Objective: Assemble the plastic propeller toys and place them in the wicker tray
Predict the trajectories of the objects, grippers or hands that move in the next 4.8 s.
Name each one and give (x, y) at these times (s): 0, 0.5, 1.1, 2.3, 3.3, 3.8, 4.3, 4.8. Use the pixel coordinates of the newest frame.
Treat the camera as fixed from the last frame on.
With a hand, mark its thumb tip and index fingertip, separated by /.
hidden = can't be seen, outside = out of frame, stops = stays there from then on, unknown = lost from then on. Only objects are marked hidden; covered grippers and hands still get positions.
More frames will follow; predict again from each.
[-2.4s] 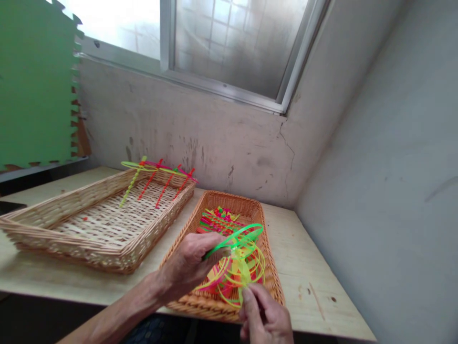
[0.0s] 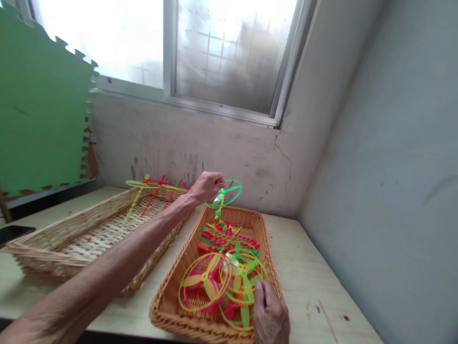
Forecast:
green ring propeller: (224, 193) (224, 193) (224, 203) (225, 212) (227, 214) (231, 212) (232, 234) (234, 237)
yellow twisted stick with green sleeve: (220, 205) (230, 201) (224, 208) (225, 208) (224, 207) (226, 208) (225, 239) (233, 286)
left hand: (222, 187)/(222, 190) (221, 183)/(221, 186) (224, 187)/(224, 189) (228, 188)/(228, 189) (220, 185)/(219, 186) (218, 190)/(217, 193) (210, 252)/(216, 256) (218, 256)/(221, 264)
right hand: (260, 283)/(254, 283) (261, 284)/(254, 285) (261, 284)/(254, 284) (260, 285)/(254, 287) (261, 286)/(254, 287) (260, 284)/(254, 288) (237, 233)/(230, 243) (234, 239)/(229, 250)

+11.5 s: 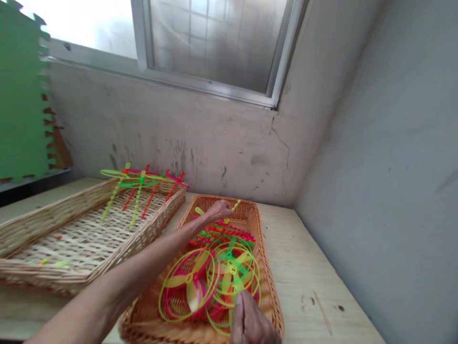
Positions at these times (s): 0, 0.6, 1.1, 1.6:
yellow twisted stick: (230, 211) (217, 196) (210, 213) (265, 247)
left hand: (232, 214)/(228, 217) (222, 189)/(218, 190) (212, 198)/(206, 201) (213, 239)/(215, 224)
right hand: (245, 300)/(239, 291) (244, 300)/(241, 290) (247, 279)/(248, 267) (248, 274)/(244, 291)

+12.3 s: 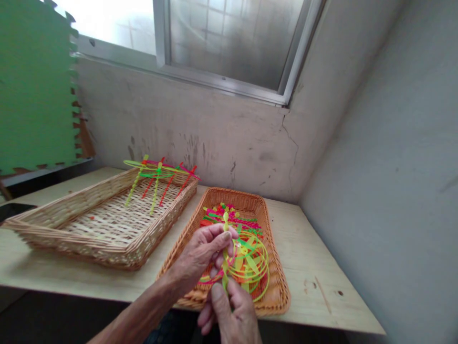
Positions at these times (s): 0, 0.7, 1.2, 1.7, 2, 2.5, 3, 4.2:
yellow twisted stick: (225, 254) (268, 264) (272, 265) (272, 266) (272, 266) (272, 267) (271, 265) (254, 261)
green pusher sleeve: (225, 287) (258, 326) (267, 323) (266, 324) (265, 324) (267, 323) (267, 322) (251, 309)
yellow ring propeller: (211, 261) (211, 261) (212, 250) (217, 237) (236, 237) (243, 215) stops
pink ring propeller: hidden hidden hidden (211, 261) (211, 261) (211, 261) (214, 251) (220, 243)
left hand: (232, 232)/(235, 237) (227, 219)/(229, 221) (217, 269)/(216, 274) (217, 244)/(214, 247) (220, 244)/(219, 246) (230, 244)/(226, 245) (224, 276)/(223, 272) (190, 246)/(187, 249)
right hand: (216, 284)/(205, 304) (267, 267)/(254, 272) (269, 262)/(265, 276) (269, 262)/(264, 275) (269, 262)/(263, 274) (269, 262)/(263, 275) (268, 260)/(263, 276) (247, 242)/(243, 257)

